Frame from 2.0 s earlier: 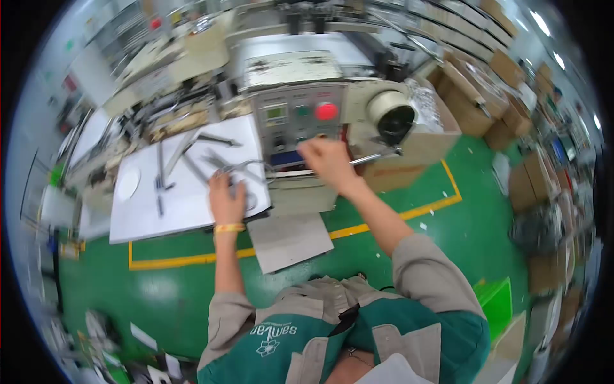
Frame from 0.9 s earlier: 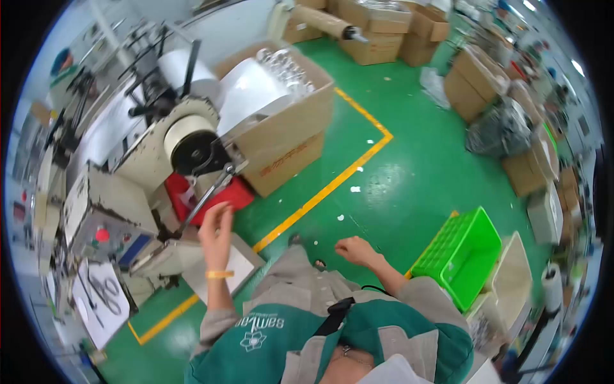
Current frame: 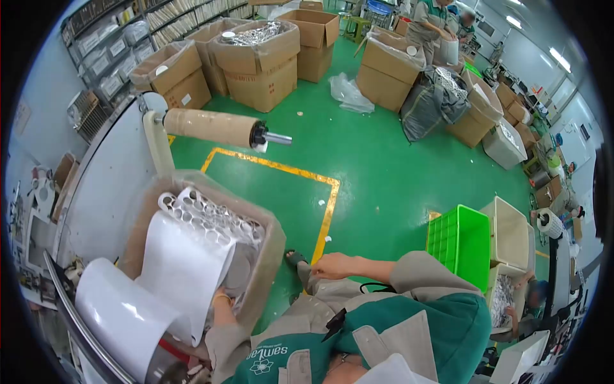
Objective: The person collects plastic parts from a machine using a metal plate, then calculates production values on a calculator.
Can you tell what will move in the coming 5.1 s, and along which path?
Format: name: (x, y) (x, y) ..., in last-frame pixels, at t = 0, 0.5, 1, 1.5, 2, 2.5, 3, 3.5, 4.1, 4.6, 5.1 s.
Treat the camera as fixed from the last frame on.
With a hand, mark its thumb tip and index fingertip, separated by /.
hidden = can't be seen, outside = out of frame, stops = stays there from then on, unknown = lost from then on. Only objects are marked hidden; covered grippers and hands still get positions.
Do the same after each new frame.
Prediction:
round metal plate: (239, 270) (233, 276) (219, 261) (198, 216) (191, 239) (212, 230) (241, 229) (218, 210) (172, 218) (170, 233) (233, 243)
white die-cut plastic sheet: (168, 283) (152, 251) (149, 277) (144, 254) (147, 264) (132, 247) (139, 290) (136, 296) (138, 309) (133, 309) (142, 314)
left hand: (208, 273)/(209, 273) (215, 292)/(216, 292) (198, 306)/(203, 305) (199, 274)/(199, 270) (206, 293)/(192, 298) (194, 263)/(200, 254) (192, 301)/(197, 300) (201, 299)/(203, 295) (213, 296)/(215, 293) (201, 309)/(205, 310) (198, 322)/(199, 322)
right hand: (319, 275)/(317, 274) (249, 261)/(231, 259) (212, 251)/(209, 250) (175, 188)/(179, 170) (180, 218)/(177, 206) (200, 210)/(197, 197) (198, 222)/(198, 210) (169, 212)/(168, 201) (138, 223)/(140, 212) (139, 225)/(141, 216) (190, 246)/(189, 235)

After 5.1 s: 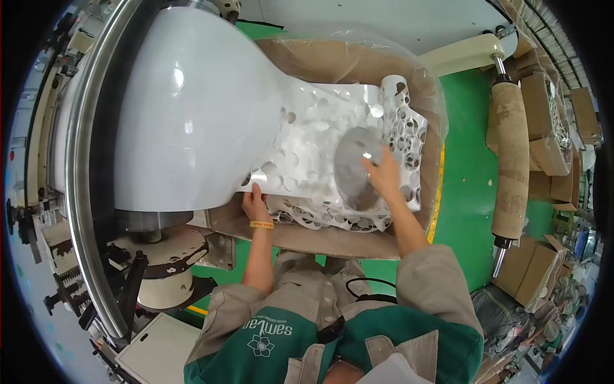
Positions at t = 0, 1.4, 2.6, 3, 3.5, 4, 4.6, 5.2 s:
round metal plate: (360, 168) (405, 134) (400, 117) (380, 138) (396, 104) (414, 129) (369, 127) (326, 98)
white die-cut plastic sheet: (225, 130) (221, 114) (227, 125) (229, 126) (230, 126) (235, 125) (222, 127) (217, 130)
left hand: (254, 184)/(254, 181) (287, 180)/(290, 175) (288, 185)/(298, 183) (275, 177)/(278, 172) (257, 188)/(269, 184) (277, 187)/(290, 187) (294, 194)/(298, 191) (269, 192)/(279, 188)
right hand: (362, 160)/(374, 149) (411, 123)/(427, 111) (415, 119)/(425, 111) (382, 131)/(395, 118) (401, 101)/(415, 96) (418, 126)/(433, 120) (393, 133)/(403, 120) (362, 106)/(373, 99)

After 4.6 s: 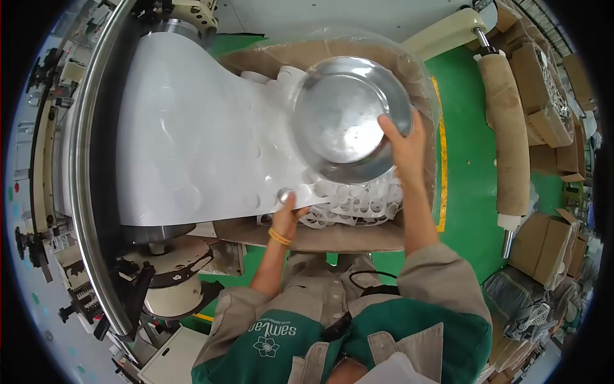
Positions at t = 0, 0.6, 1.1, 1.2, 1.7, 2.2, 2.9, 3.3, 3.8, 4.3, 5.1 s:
round metal plate: (351, 119) (310, 98) (321, 110) (351, 131) (321, 168) (341, 164) (377, 156) (343, 109) (340, 96) (371, 114) (395, 125)
white die-cut plastic sheet: (216, 139) (211, 143) (207, 142) (211, 145) (205, 147) (233, 141) (224, 134) (209, 137) (214, 135) (235, 138) (221, 138)
left hand: (292, 195)/(297, 193) (268, 196)/(278, 191) (285, 202)/(293, 199) (285, 199)/(289, 194) (286, 197)/(283, 194) (322, 171)/(337, 159) (279, 182)/(278, 178) (262, 185)/(272, 181) (286, 192)/(295, 197) (302, 199)/(306, 202) (273, 187)/(278, 183)
right hand: (375, 121)/(386, 107) (346, 100)/(357, 92) (354, 111)/(363, 103) (362, 126)/(371, 113) (345, 157)/(359, 147) (377, 152)/(389, 141) (375, 146)/(390, 130) (353, 104)/(364, 94) (353, 83)/(364, 77) (371, 110)/(381, 98) (401, 130)/(412, 119)

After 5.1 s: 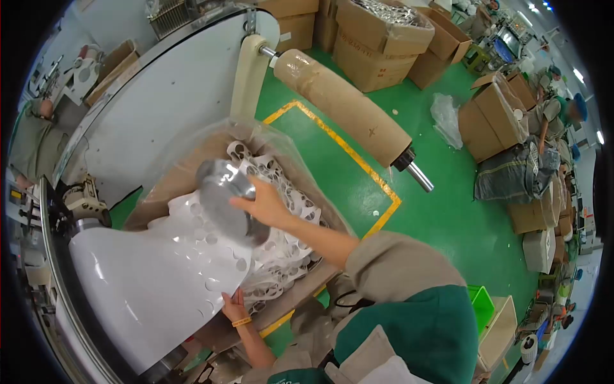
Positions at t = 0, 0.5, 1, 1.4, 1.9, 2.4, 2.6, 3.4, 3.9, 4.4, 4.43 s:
round metal plate: (230, 202) (250, 201) (253, 174) (262, 225) (269, 229) (222, 196) (242, 201) (202, 201) (202, 217) (266, 220) (272, 215)
white die-cut plastic sheet: (163, 283) (163, 272) (170, 254) (162, 268) (158, 270) (164, 278) (158, 280) (162, 289) (160, 284) (168, 272) (171, 270)
left hand: (221, 292)/(224, 287) (208, 289)/(212, 282) (227, 273)/(232, 260) (238, 274)/(242, 270) (240, 274)/(241, 266) (257, 269)/(262, 261) (254, 273)/(259, 266) (262, 277)/(267, 272) (219, 298)/(218, 296) (223, 295)/(225, 289) (223, 294)/(226, 287)
right hand: (235, 202)/(242, 184) (260, 216)/(263, 195) (262, 194)/(265, 171) (263, 216)/(271, 195) (270, 218)/(280, 199) (239, 196)/(244, 168) (246, 209)/(247, 190) (217, 195)/(221, 174) (213, 213)/(219, 189) (276, 222)/(278, 199) (279, 224)/(279, 203)

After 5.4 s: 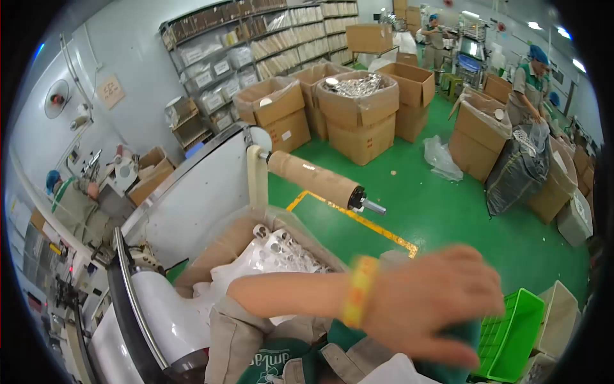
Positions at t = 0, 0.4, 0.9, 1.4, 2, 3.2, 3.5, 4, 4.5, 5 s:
round metal plate: hidden hidden (306, 298) (309, 298) (306, 299) (246, 221) (277, 271) (245, 263) (254, 259) (281, 265)
white die-cut plastic sheet: (178, 312) (178, 312) (178, 312) (178, 312) (178, 312) (205, 296) (197, 321) (196, 325) (203, 322) (207, 322)
left hand: (455, 345)/(491, 316) outside outside (235, 281)/(221, 258) (202, 308)/(165, 283) (268, 289)/(277, 286) (235, 319)/(239, 317) (246, 328)/(245, 327) (256, 330)/(254, 329) (260, 330)/(260, 329)
right hand: (318, 297)/(316, 295) (322, 293)/(318, 288) (322, 295)/(312, 288) (322, 297)/(313, 291) (310, 293)/(307, 290) (259, 214)/(260, 201) (280, 272)/(279, 262) (246, 255)/(248, 245) (254, 250)/(257, 238) (276, 255)/(276, 241)

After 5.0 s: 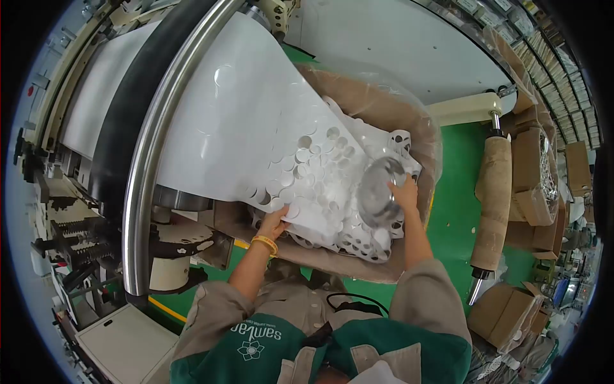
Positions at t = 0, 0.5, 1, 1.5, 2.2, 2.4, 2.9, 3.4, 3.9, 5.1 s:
round metal plate: (381, 192) (362, 229) (385, 223) (377, 194) (378, 166) (385, 202) (389, 173) (397, 148) (395, 138) (375, 160)
white die-cut plastic sheet: (249, 130) (243, 127) (242, 127) (236, 119) (239, 127) (249, 124) (249, 127) (252, 133) (244, 135) (237, 124)
left hand: (287, 206)/(287, 201) (278, 192)/(286, 189) (278, 200)/(281, 199) (256, 185)/(260, 180) (324, 215)/(318, 205) (283, 190)/(287, 187) (288, 200)/(296, 198) (287, 211)/(293, 210) (297, 217)/(302, 218) (325, 210)/(329, 207)
right hand: (392, 182)/(407, 173) (370, 214)/(385, 199) (390, 212)/(405, 196) (386, 185)/(398, 174) (407, 185)/(417, 177) (383, 196)/(398, 188) (393, 171)/(405, 165) (396, 144)/(408, 138) (391, 141)/(405, 135) (409, 172)/(417, 162)

